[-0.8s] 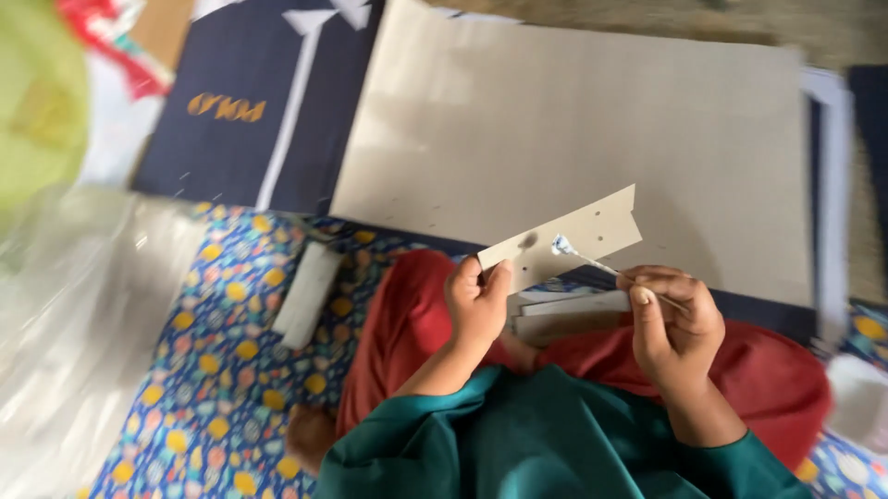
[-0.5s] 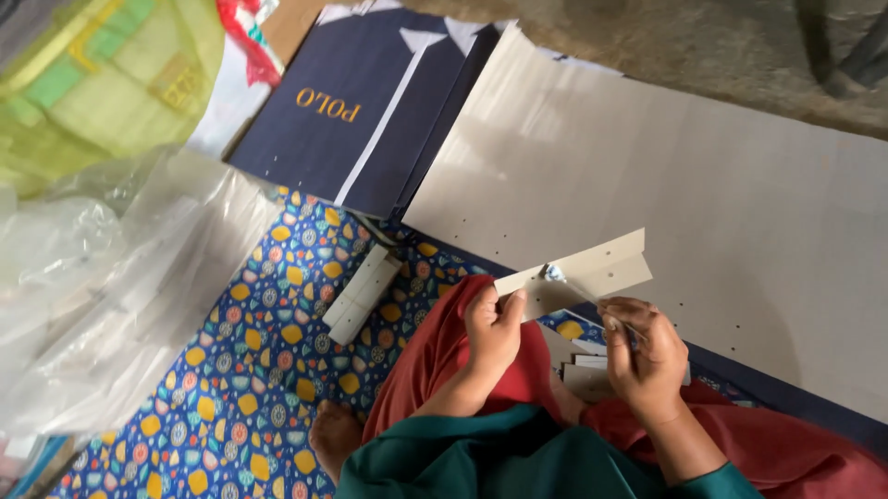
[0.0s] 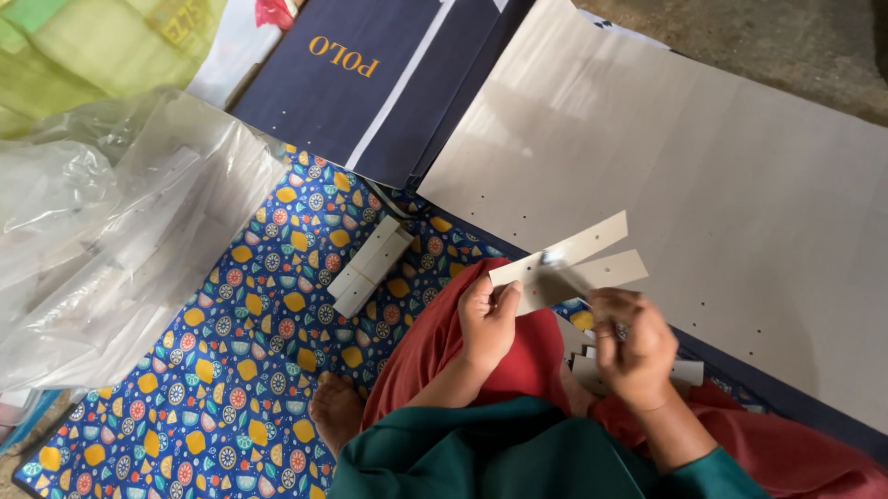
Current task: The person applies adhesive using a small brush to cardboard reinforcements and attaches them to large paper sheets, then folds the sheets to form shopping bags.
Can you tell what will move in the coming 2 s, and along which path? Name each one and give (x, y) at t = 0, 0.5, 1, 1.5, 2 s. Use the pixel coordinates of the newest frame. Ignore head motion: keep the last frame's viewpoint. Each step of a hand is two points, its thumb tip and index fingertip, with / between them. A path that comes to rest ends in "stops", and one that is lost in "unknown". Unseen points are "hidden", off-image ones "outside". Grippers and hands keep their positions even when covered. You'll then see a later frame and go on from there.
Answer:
punched cardboard reinforcement strips: (566, 268) (551, 283) (547, 273) (509, 296) (499, 309)
small glue brush: (584, 291) (580, 300) (565, 319) (535, 335) (555, 320)
left hand: (521, 284)/(514, 305) (506, 297)/(504, 302) (492, 298)/(493, 300) (471, 318)/(470, 315) (460, 325)/(463, 321)
right hand: (600, 306)/(595, 305) (595, 312)/(589, 312) (594, 330)/(587, 331) (549, 344)/(543, 345) (570, 324)/(566, 325)

